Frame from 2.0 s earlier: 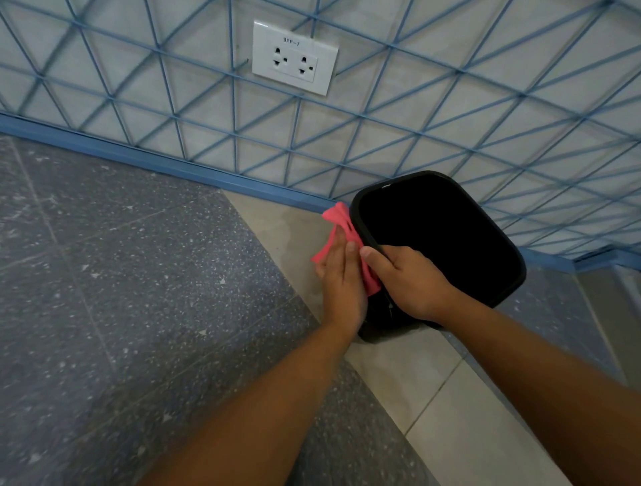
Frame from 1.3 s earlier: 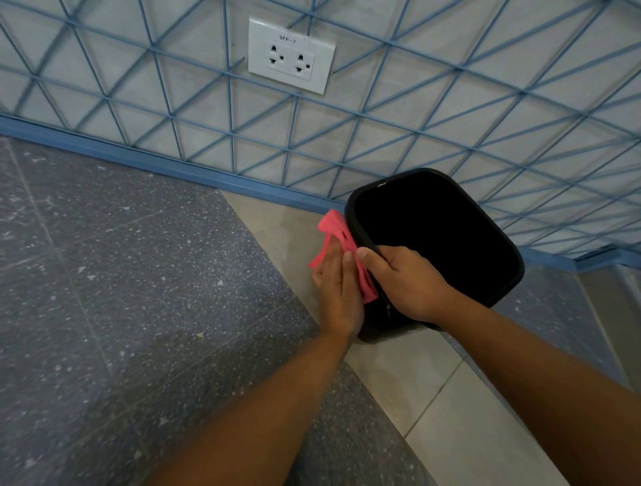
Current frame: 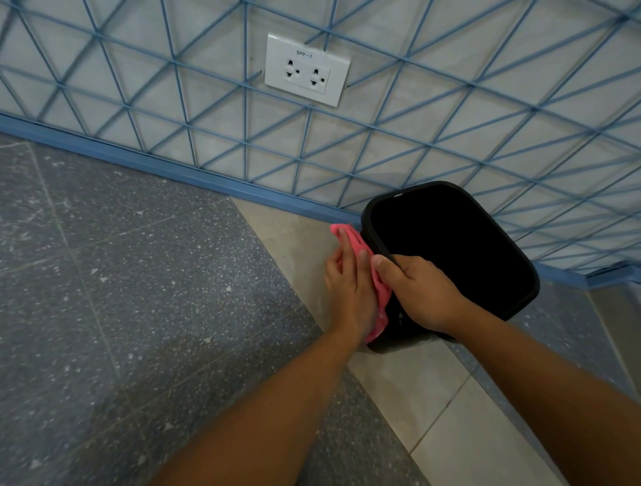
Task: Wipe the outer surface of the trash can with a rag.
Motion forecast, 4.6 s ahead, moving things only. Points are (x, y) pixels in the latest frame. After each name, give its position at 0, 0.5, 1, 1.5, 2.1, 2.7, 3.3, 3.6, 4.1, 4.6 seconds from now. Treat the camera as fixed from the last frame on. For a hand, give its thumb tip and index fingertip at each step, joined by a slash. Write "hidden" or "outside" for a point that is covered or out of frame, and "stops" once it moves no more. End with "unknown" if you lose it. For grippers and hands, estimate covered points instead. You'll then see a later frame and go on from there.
pink rag: (371, 275) (369, 266) (368, 251) (369, 263) (373, 256) (371, 249) (338, 282) (359, 302) (366, 281) (357, 285)
left hand: (364, 249)/(335, 224) (361, 243)/(358, 218) (366, 239)/(357, 217) (361, 244)/(358, 224) (366, 245)/(361, 225) (375, 245)/(368, 228) (322, 254)/(329, 248) (349, 269)/(354, 267) (354, 259)/(361, 249) (355, 260)/(347, 248)

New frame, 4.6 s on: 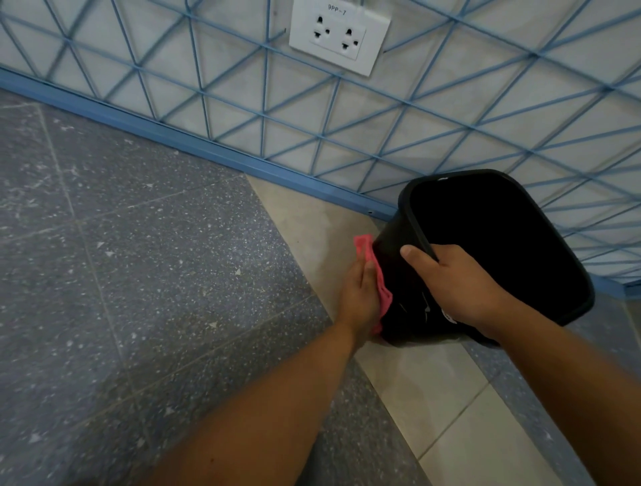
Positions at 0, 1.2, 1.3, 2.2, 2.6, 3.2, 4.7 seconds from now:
black plastic trash can: (485, 255) (492, 258) (493, 259) (491, 256) (496, 255) (494, 257) (498, 260)
pink rag: (376, 279) (375, 283) (381, 258) (378, 274) (381, 247) (384, 275) (389, 275)
left hand: (376, 252)/(367, 237) (376, 254)/(368, 232) (379, 236)/(379, 217) (379, 258)/(367, 233) (393, 243)/(382, 216) (380, 252)/(375, 230) (389, 256)/(380, 235)

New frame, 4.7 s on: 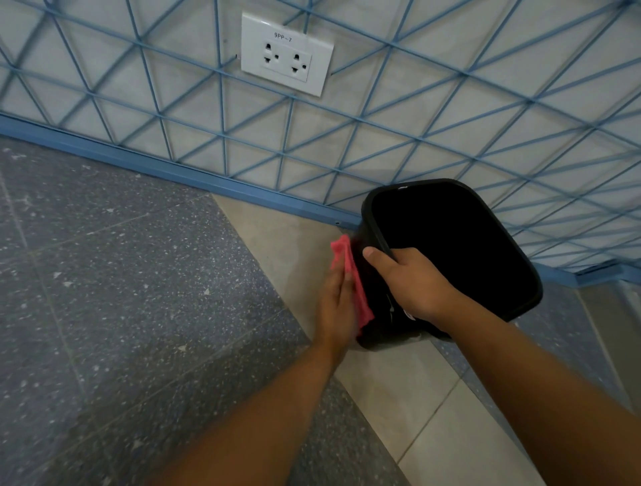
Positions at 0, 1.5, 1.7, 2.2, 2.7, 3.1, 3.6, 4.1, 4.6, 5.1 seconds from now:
black plastic trash can: (448, 261) (429, 267) (430, 270) (439, 275) (434, 273) (436, 269) stops
pink rag: (355, 283) (301, 302) (334, 298) (360, 300) (355, 295) (355, 300) (357, 293) (352, 271) (351, 298) (355, 290)
left hand: (353, 264)/(345, 245) (279, 281)/(304, 279) (318, 265)/(328, 257) (344, 287)/(353, 266) (349, 275)/(350, 249) (349, 281)/(353, 253) (350, 278)/(353, 247) (349, 267)/(351, 245) (352, 282)/(350, 267) (355, 273)/(349, 260)
right hand: (363, 245)/(363, 271) (353, 299)/(365, 294) (358, 295)/(370, 307) (349, 290)/(374, 317) (349, 290)/(373, 315) (353, 287)/(378, 312) (350, 284)/(375, 310) stops

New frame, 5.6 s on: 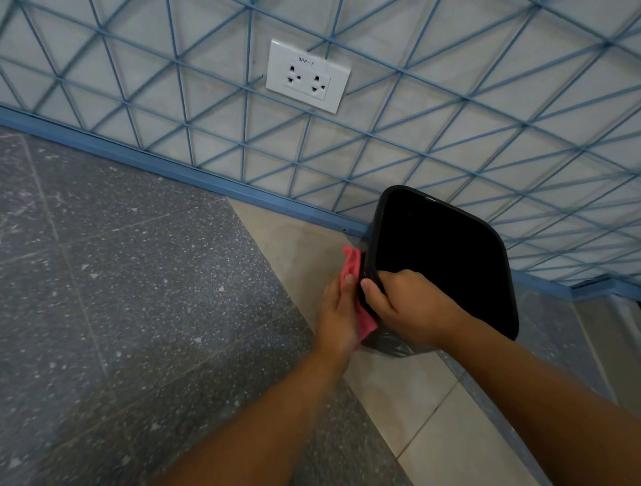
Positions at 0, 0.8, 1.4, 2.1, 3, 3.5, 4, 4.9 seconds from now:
black plastic trash can: (439, 269) (442, 271) (440, 268) (442, 269) (441, 270) (440, 269) (422, 274) (414, 274)
pink rag: (358, 293) (364, 293) (362, 295) (366, 293) (367, 294) (363, 296) (297, 310) (351, 328)
left hand: (350, 271)/(355, 265) (359, 267)/(358, 258) (360, 271)/(353, 270) (357, 276)/(360, 261) (359, 269)/(360, 260) (358, 270)/(358, 258) (288, 285)/(292, 273) (328, 283)/(340, 281)
right hand: (359, 280)/(378, 301) (360, 282)/(380, 298) (359, 280)/(380, 300) (360, 277)/(383, 301) (357, 275)/(379, 301) (356, 273)/(379, 299) (363, 287)/(397, 309) (354, 285)/(383, 309)

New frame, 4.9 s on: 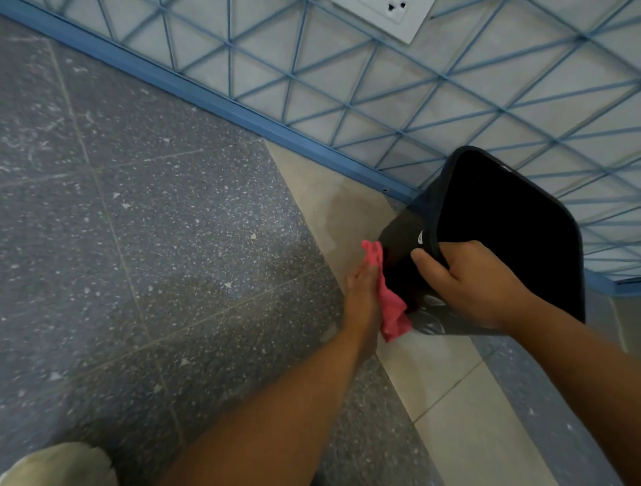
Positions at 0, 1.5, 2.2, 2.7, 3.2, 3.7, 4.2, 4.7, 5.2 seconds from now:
black plastic trash can: (485, 246) (502, 245) (506, 244) (506, 244) (504, 242) (506, 239) (502, 237) (490, 242) (488, 257)
pink rag: (387, 294) (388, 278) (386, 272) (396, 259) (383, 271) (396, 261) (374, 291) (328, 249) (353, 250)
left hand: (370, 244)/(379, 244) (385, 240)/(388, 242) (375, 234)/(398, 240) (388, 230)/(399, 236) (389, 223)/(405, 242) (389, 231)/(408, 237) (382, 238)/(402, 261) (329, 206)/(339, 210) (356, 208)/(364, 207)
right hand: (410, 250)/(437, 280) (411, 240)/(438, 270) (410, 239)/(440, 269) (408, 239)/(434, 268) (409, 236)/(436, 265) (410, 232)/(439, 262) (407, 233)/(436, 263) (408, 216)/(430, 248) (453, 147)/(448, 178)

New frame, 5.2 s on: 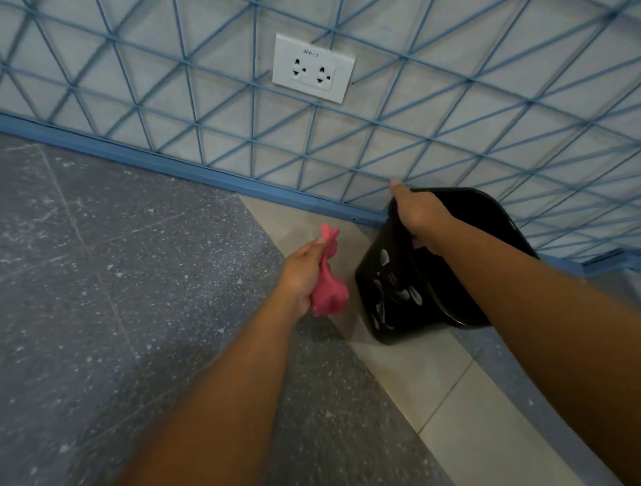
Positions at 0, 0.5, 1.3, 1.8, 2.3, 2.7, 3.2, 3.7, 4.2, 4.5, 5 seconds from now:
black plastic trash can: (442, 263) (460, 252) (454, 237) stops
pink rag: (329, 278) (357, 266) (380, 233) (374, 232) (374, 229) (375, 233) (367, 237) (377, 258) (376, 226) (376, 230) (371, 231)
left hand: (323, 241)/(332, 239) (341, 238)/(353, 227) (380, 240)/(386, 241) (382, 222)/(364, 204) (371, 224)/(367, 209) (379, 233)/(372, 213) (364, 234)/(363, 219) (372, 239)/(365, 226) (374, 228)/(375, 217) (376, 230)/(375, 220) (364, 228)/(366, 216)
right hand: (389, 178)/(396, 202) (403, 265)/(412, 283) (390, 255)/(397, 272) (383, 255)/(394, 267) (389, 252)/(396, 273) (389, 254)/(398, 273) (385, 258)/(397, 276) stops

